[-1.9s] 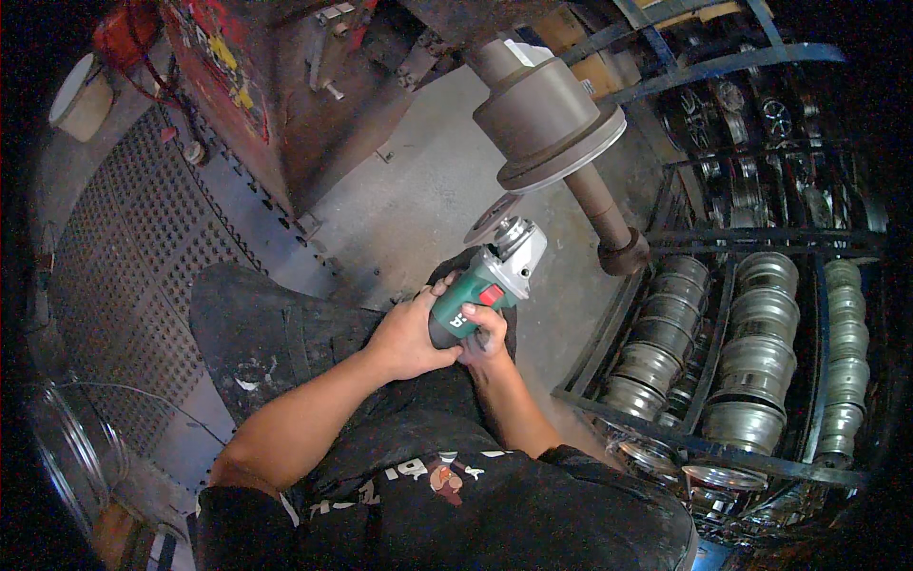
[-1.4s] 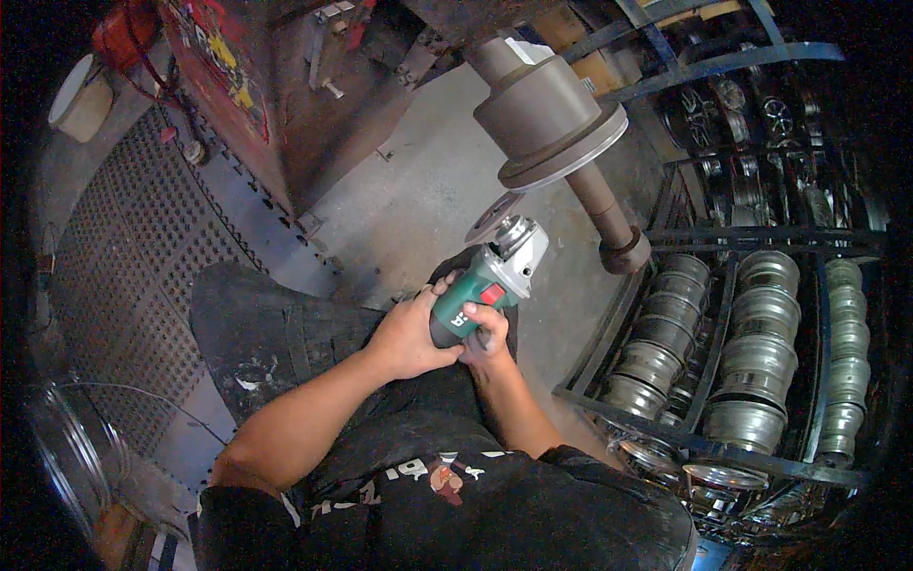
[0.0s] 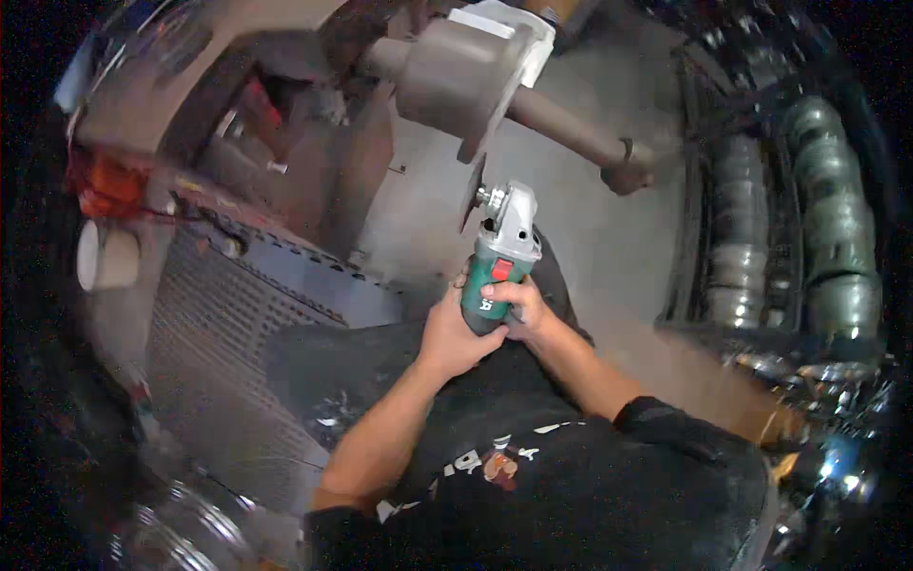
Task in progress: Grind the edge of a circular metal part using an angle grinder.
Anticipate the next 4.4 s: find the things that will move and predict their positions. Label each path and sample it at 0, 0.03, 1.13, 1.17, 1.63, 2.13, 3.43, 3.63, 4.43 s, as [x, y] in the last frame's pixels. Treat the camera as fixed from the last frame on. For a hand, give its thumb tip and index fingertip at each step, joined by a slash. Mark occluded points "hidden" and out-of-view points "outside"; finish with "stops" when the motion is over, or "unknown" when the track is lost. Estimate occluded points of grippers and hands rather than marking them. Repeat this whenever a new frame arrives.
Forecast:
green angle grinder: [496, 271] [494, 272] [475, 273] [474, 273] [475, 272] [473, 272] [497, 271] [502, 266] [507, 262]

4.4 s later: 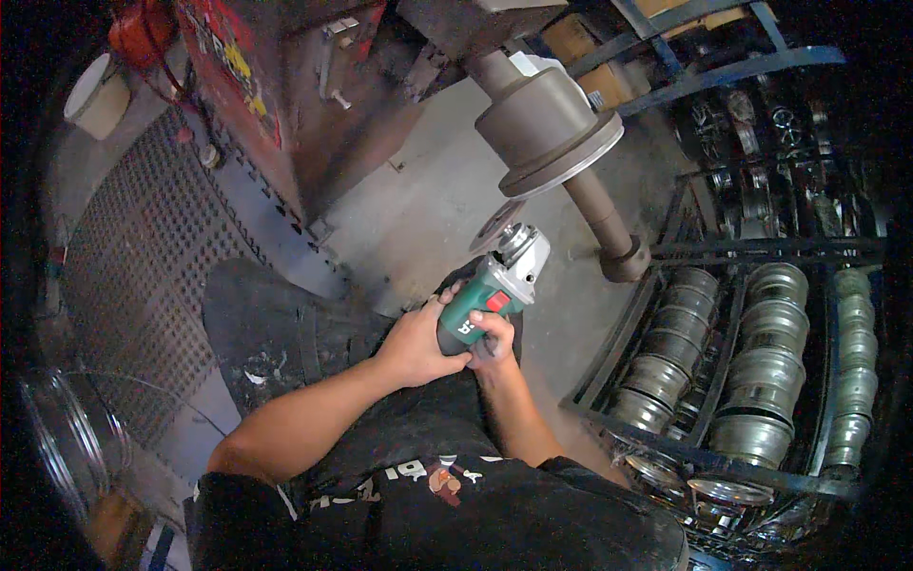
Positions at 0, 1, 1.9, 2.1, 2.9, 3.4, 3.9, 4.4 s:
green angle grinder: [485, 297] [277, 169] outside outside hidden hidden outside outside
left hand: [467, 357]/[453, 292] [294, 283]/[245, 197] outside unknown
right hand: [476, 315]/[459, 285] [421, 354]/[428, 292] [421, 358]/[427, 333] [420, 359]/[423, 338] [433, 352]/[435, 345] [442, 362]/[443, 350] [460, 344]/[467, 321] [464, 329]/[471, 316]

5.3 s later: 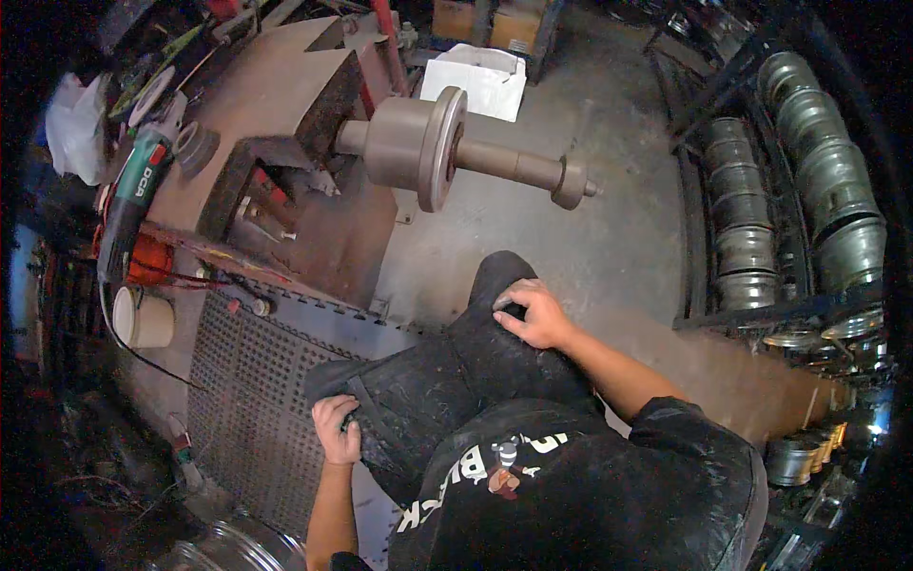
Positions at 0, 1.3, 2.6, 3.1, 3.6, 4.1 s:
right hand: [499, 317]/[501, 308] [601, 240]/[541, 238] [610, 222]/[542, 217] [608, 218]/[542, 214] stops

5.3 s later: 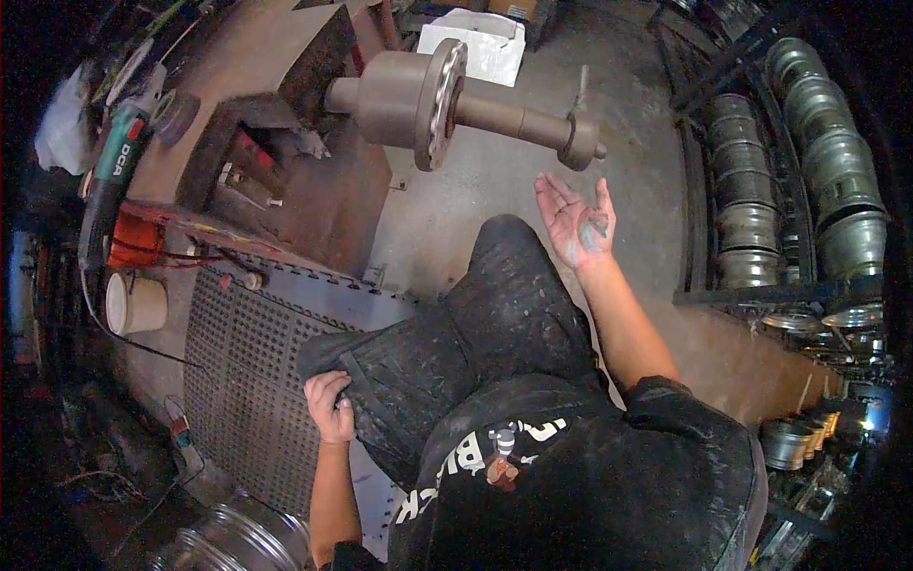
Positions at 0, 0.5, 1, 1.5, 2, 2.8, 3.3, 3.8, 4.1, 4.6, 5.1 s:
circular metal part with scalloped edge: [447, 104] [447, 104] [447, 104] [447, 104] [447, 104] [447, 104] [447, 104] [436, 125] [443, 107] stops
left hand: [352, 397]/[347, 381] [351, 396]/[347, 380] [350, 396]/[344, 379] [351, 397]/[345, 380] [352, 396]/[347, 379] [352, 393]/[347, 377] [368, 321]/[365, 302] [460, 39]/[435, 26] [441, 38]/[439, 29] [332, 207]/[343, 188] [387, 366]/[377, 347]
right hand: [605, 179]/[548, 177] [607, 176]/[553, 173] [604, 179]/[546, 175] [608, 174]/[547, 169] [628, 143]/[584, 131] [573, 53]/[569, 67] [576, 48]/[575, 72] [576, 91]/[579, 120] [560, 205]/[534, 204] [618, 110]/[569, 124] [605, 130]/[555, 148]

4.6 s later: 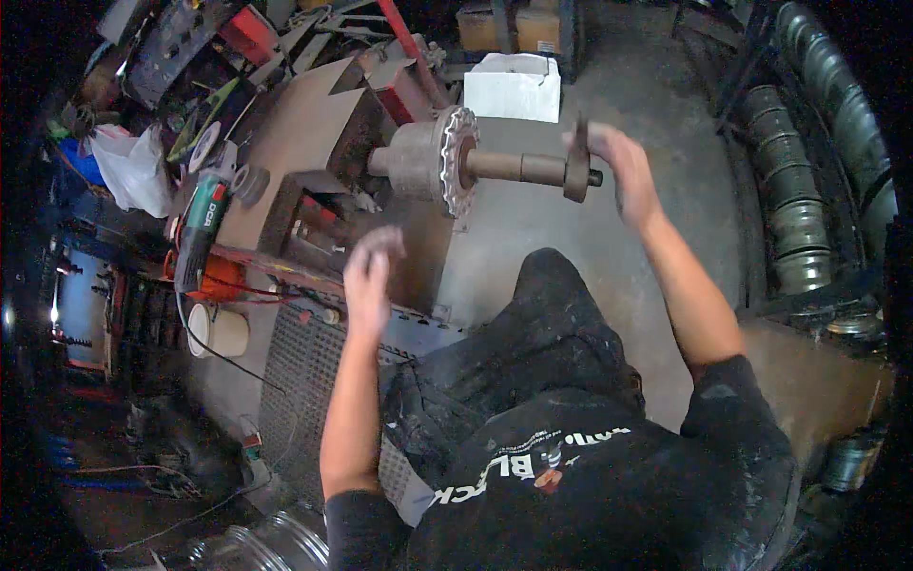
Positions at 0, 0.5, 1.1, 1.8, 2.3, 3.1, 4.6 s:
spindle lock nut with handle: [576, 174] [586, 177] [594, 178] [600, 176] [602, 177] [461, 361] [267, 173]
left hand: [382, 252]/[392, 236] [441, 386]/[434, 370] [446, 379]/[436, 365] [445, 379]/[436, 364] [446, 380]/[437, 365] [482, 360]/[477, 345] [385, 382]/[366, 364]
right hand: [611, 137]/[578, 158] [613, 157]/[578, 181] [628, 175]/[606, 193] [624, 129]/[589, 145] [625, 151]/[591, 152] [558, 302]/[559, 256] [487, 193]/[495, 149]

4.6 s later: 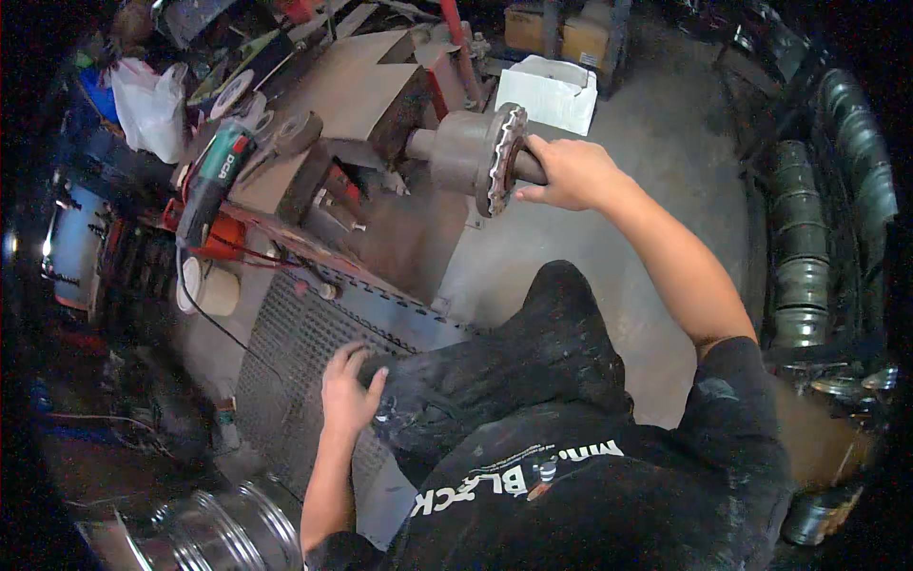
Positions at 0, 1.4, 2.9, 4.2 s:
long metal spacer sleeve: [534, 167] [693, 166] [358, 82] [358, 82]
short metal spacer sleeve: hidden [721, 148] [391, 60] [391, 60]
left hand: [384, 372]/[367, 350] [402, 371]/[397, 368] [385, 374]/[385, 373] [528, 266]/[481, 221]
right hand: [524, 196]/[538, 154] [710, 184]/[711, 162] outside/[461, 3] [525, 105]/[512, 111]

